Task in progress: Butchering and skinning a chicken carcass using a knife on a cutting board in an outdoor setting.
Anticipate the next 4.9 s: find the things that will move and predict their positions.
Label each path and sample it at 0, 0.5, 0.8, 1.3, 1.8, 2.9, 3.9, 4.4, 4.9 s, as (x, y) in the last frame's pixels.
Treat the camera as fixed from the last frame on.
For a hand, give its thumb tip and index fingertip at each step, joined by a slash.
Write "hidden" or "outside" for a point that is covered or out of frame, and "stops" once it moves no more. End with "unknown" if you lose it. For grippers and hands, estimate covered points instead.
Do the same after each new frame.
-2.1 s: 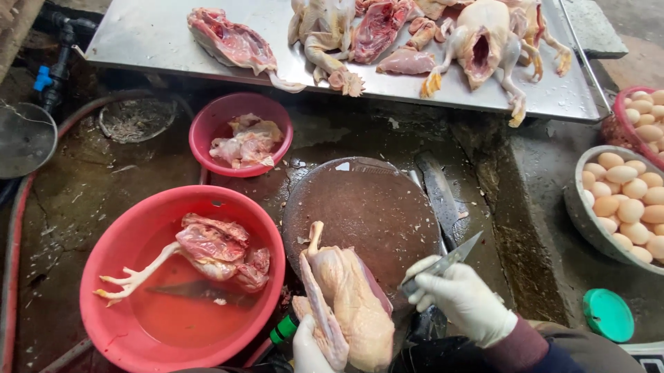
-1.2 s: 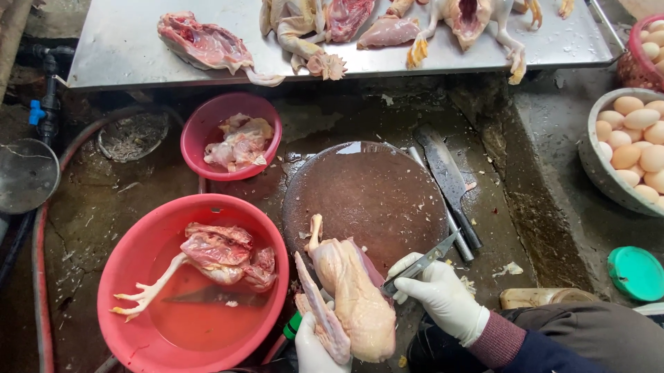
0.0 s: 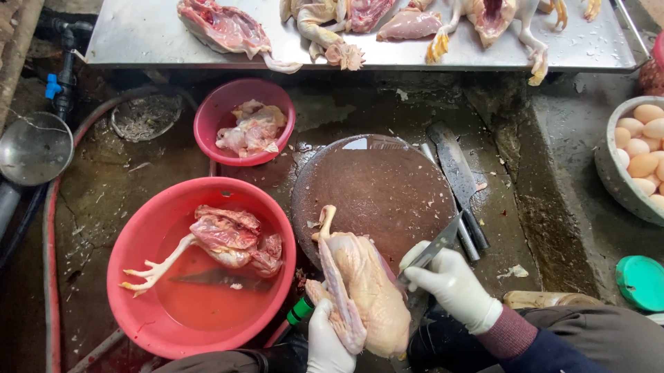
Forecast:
plucked half chicken carcass: (361, 287) (362, 289) (363, 290) (363, 290) (363, 289) hidden hidden hidden (350, 271)
small pointed metal knife: (433, 250) (422, 257) (417, 263) (421, 259) (421, 259) hidden hidden hidden (424, 256)
right hand: (407, 273)/(402, 271) (400, 288)/(398, 282) stops

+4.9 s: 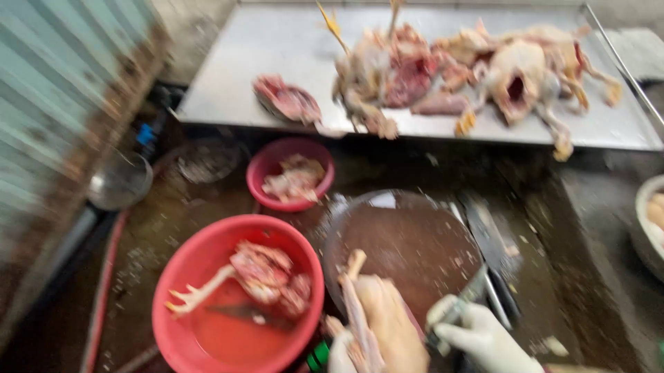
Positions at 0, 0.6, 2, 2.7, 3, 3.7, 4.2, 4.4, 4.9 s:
plucked half chicken carcass: (379, 321) (386, 323) (391, 314) (389, 308) (390, 309) (390, 320) stops
small pointed metal knife: (458, 307) (463, 328) outside outside outside (479, 312) (482, 304) (470, 308) (464, 311)
left hand: (342, 333)/(345, 316) (358, 334)/(360, 320) (367, 333)/(370, 327) (372, 332)/(378, 320) (375, 331)/(385, 315) (366, 333)/(377, 321) stops
right hand: (433, 330)/(431, 328) (433, 351)/(431, 348) outside/(422, 372) (416, 360)/(411, 362) (424, 360)/(420, 361) (444, 332)/(443, 324) (450, 324)/(446, 320) (442, 331)/(438, 325) (440, 335)/(436, 334)

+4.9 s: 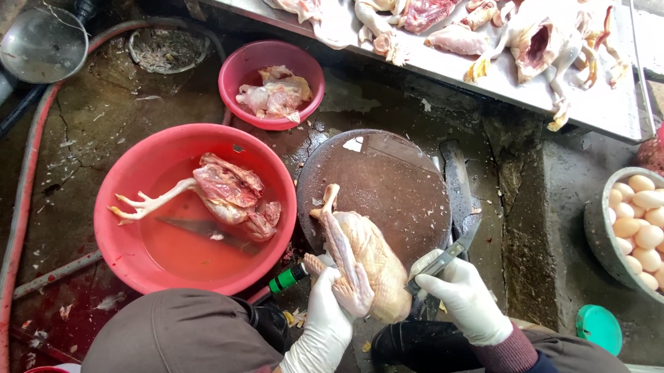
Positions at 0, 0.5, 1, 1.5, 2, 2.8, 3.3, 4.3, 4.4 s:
small pointed metal knife: (446, 257) (446, 257) (459, 257) (452, 257) (456, 257) (450, 261) (458, 259) stops
right hand: (417, 277)/(413, 275) (418, 276)/(416, 273) (430, 275)/(431, 271) (423, 274)/(422, 271) (425, 274)/(424, 271) (419, 277)/(418, 276) (426, 275)/(426, 276) stops

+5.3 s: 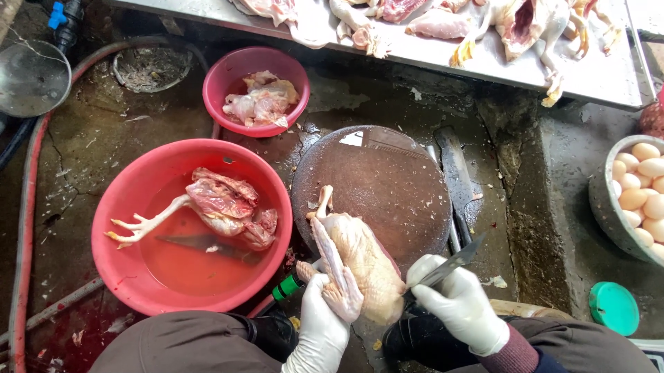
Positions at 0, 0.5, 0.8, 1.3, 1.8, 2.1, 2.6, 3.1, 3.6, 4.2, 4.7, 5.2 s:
small pointed metal knife: (445, 268) (443, 267) (452, 261) (447, 256) (449, 253) (450, 252) (450, 251) (434, 256) (432, 255) (408, 270) (406, 267) (398, 275)
left hand: (328, 275)/(325, 257) (327, 273)/(329, 257) (327, 273)/(332, 258) (324, 273)/(334, 260) (324, 273)/(333, 263) (324, 273)/(332, 260) (326, 274)/(328, 258) (328, 276)/(334, 260) (347, 287)/(349, 271) (353, 295)/(348, 269) (356, 299)/(353, 287) (357, 300)/(355, 287)
right hand: (412, 287)/(411, 290) (410, 286)/(408, 288) (417, 279)/(417, 283) (415, 275)/(412, 269) (418, 270)/(417, 270) (422, 267)/(418, 265) (425, 267)/(420, 263) (412, 276)/(406, 273) (403, 276)/(399, 270) (400, 296)/(393, 297) (402, 299)/(400, 299) (390, 300)/(398, 299)

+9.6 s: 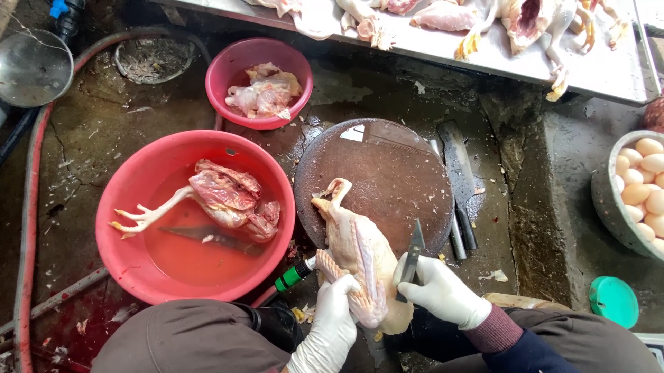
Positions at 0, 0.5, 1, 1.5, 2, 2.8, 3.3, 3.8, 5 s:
small pointed metal knife: (411, 261) (413, 260) (426, 247) (424, 244) (426, 242) (426, 245) (435, 241) stops
left hand: (356, 290)/(353, 273) (356, 289)/(350, 271) (356, 288)/(350, 267) (353, 291)/(351, 263) (354, 292)/(355, 266) (349, 278)/(348, 263) (347, 280)/(348, 268) (346, 275)/(342, 258) (346, 275)/(343, 266)
right hand: (405, 289)/(400, 291) (404, 288)/(400, 289) (411, 269)/(407, 270) (405, 268)/(400, 266) (408, 266)/(404, 262) (404, 272)/(402, 266) (409, 261)/(409, 258) (408, 261)/(407, 257) (415, 258)/(417, 259)

